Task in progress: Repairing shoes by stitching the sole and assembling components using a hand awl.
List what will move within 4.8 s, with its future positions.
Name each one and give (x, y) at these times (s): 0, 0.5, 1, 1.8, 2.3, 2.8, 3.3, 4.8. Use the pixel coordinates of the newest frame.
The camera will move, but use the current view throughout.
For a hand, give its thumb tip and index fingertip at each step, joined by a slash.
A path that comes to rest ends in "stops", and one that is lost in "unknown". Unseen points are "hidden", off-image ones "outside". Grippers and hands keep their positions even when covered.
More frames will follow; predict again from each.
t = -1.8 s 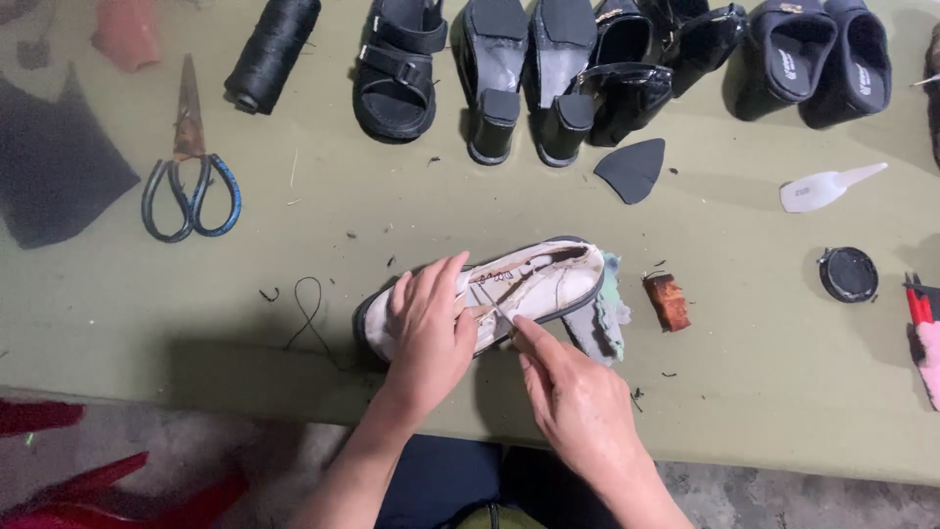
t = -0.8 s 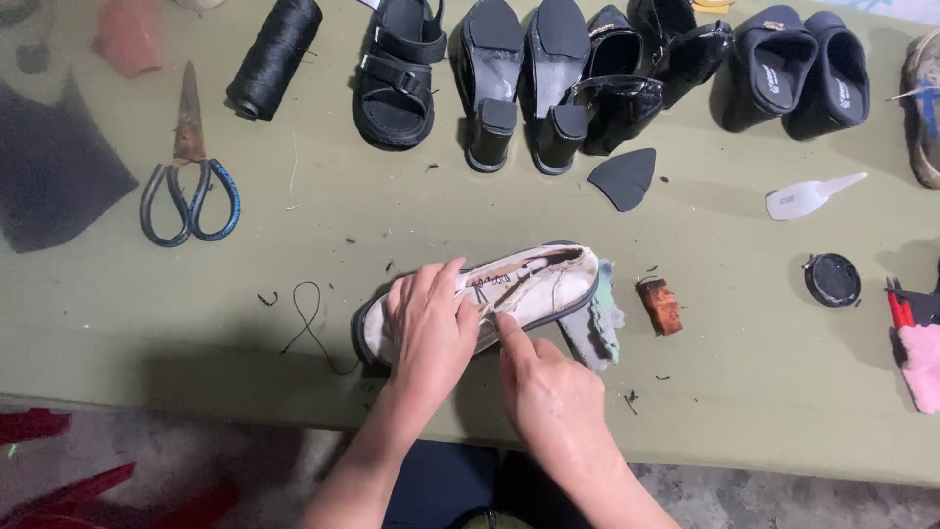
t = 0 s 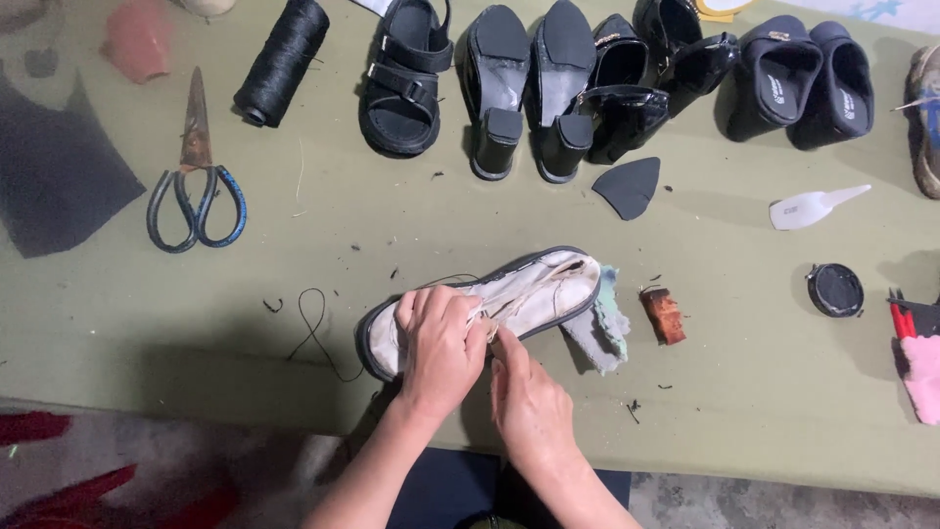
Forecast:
white shoe with black sole: (483, 310) (484, 310) (483, 311) (479, 309) (479, 312) (479, 309) (510, 352) (494, 326)
wooden-handled awl: (496, 338) (502, 347) (499, 348) (498, 335) (498, 336) (495, 333) (515, 382) (504, 354)
left hand: (477, 317)/(477, 309) (479, 317)/(479, 312) (474, 318)/(478, 311) (467, 316)/(474, 308) (469, 317)/(474, 308) (469, 319)/(471, 311) (500, 359)/(503, 351) (479, 336)/(487, 327)
right hand: (499, 370)/(504, 328) (503, 357)/(501, 332) (500, 357)/(498, 329) (503, 340)/(496, 323) (502, 335)/(496, 321) (500, 332)/(494, 319) (520, 401)/(523, 369) (519, 387)/(514, 349)

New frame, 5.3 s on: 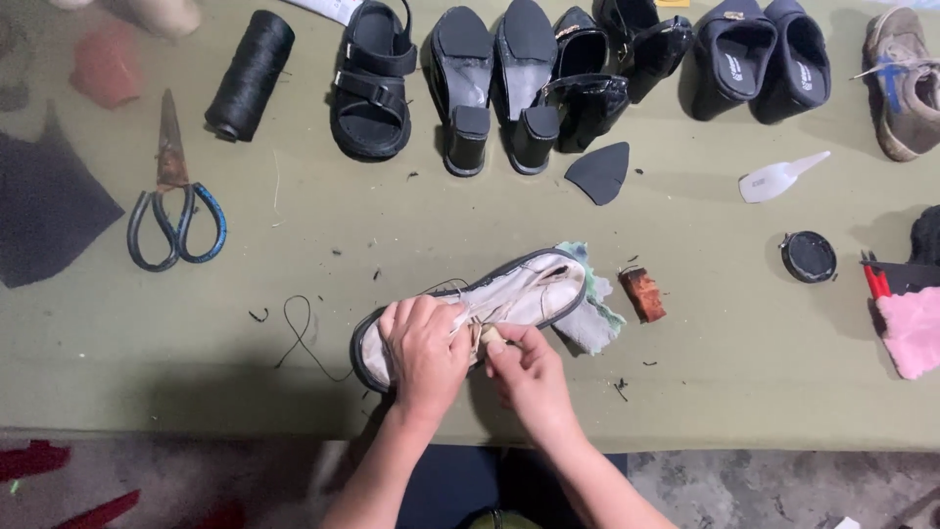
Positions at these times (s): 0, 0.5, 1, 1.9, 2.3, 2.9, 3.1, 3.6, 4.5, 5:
white shoe with black sole: (473, 314) (491, 333) (508, 361) (503, 378) (503, 374) stops
wooden-handled awl: (492, 338) (504, 377) (517, 413) (516, 425) (514, 420) stops
left hand: (453, 323)/(464, 310) (469, 337)/(484, 335) (503, 383)/(508, 377) (469, 342)/(499, 331) (484, 342)/(497, 348) (464, 353)/(476, 378) (476, 351)/(483, 370) (484, 313)/(497, 340) (458, 336)/(470, 367) (490, 332)/(505, 360)
right hand: (493, 343)/(491, 333) (502, 388)/(510, 358) (512, 419)/(514, 405) (518, 421)/(507, 422) stops

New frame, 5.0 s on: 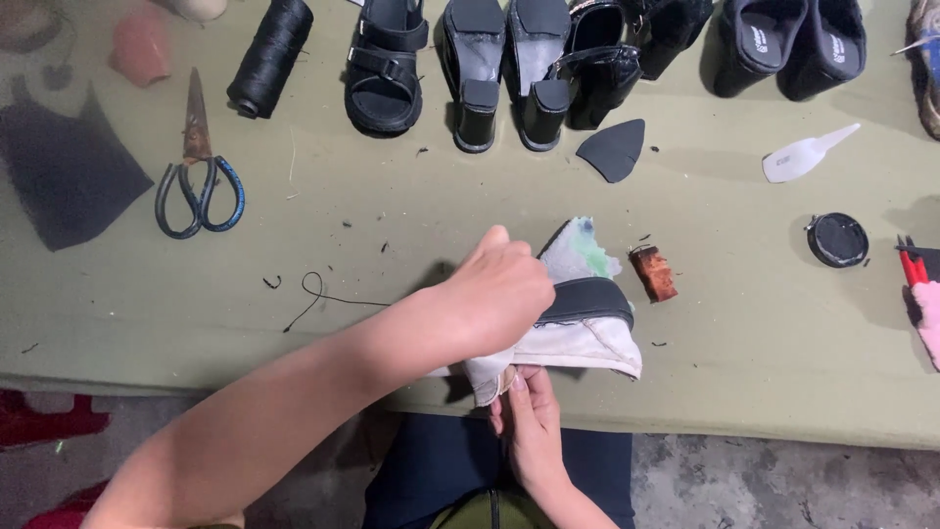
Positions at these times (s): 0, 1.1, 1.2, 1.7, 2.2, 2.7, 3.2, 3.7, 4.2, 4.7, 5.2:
white shoe with black sole: (505, 331) (504, 321) (505, 319) (501, 306) (495, 300) stops
wooden-handled awl: (510, 378) (506, 364) (506, 360) (504, 344) (502, 332) (503, 329) (500, 327) (503, 335) (492, 327) (504, 346) (503, 346)
left hand: (489, 294)/(503, 321) (465, 284)/(477, 311) (464, 289)/(475, 313) (452, 279)/(467, 295) (487, 297)/(468, 288) (469, 280)/(462, 282) (466, 272)/(464, 273) (467, 271)/(464, 273) (466, 271)/(466, 273) (470, 263)/(475, 259) (464, 265)/(473, 257)
right hand: (514, 378)/(507, 387) (513, 368)/(504, 378) (513, 366)/(503, 373) (505, 348)/(501, 357) (499, 341)/(498, 342) (500, 340)/(512, 304) (504, 332)/(495, 305) (509, 332)/(506, 307) (495, 361)/(489, 323) (510, 358)/(503, 329) (505, 360)/(495, 327)

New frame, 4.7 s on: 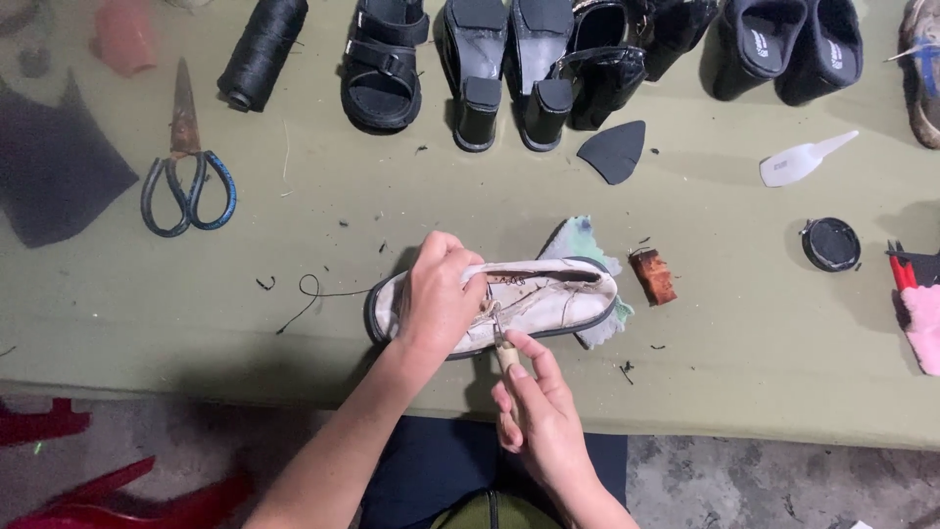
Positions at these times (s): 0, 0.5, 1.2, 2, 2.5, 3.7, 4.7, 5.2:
white shoe with black sole: (492, 304) (492, 304) (493, 302) (493, 302) (492, 304) (492, 319) (502, 342) (503, 342)
wooden-handled awl: (507, 354) (507, 354) (521, 355) (525, 347) (560, 341) (587, 374) (572, 394) (570, 395)
strand of black thread: (319, 295) (319, 295) (319, 295) (319, 295) (320, 292) (343, 291) (370, 289) (370, 287)
left hand: (473, 269)/(478, 264) (467, 271)/(476, 263) (469, 270)/(480, 263) (471, 273)/(480, 262) (473, 274)/(477, 258) (486, 332)/(496, 338) (490, 357)/(499, 348) (476, 355)/(481, 371)
right hand: (513, 367)/(506, 336) (509, 369)/(498, 335) (528, 351)/(507, 325) (533, 357)/(516, 325) (569, 360)/(554, 315) (553, 380)/(596, 314) (539, 389)/(550, 373) (536, 386)/(545, 374)

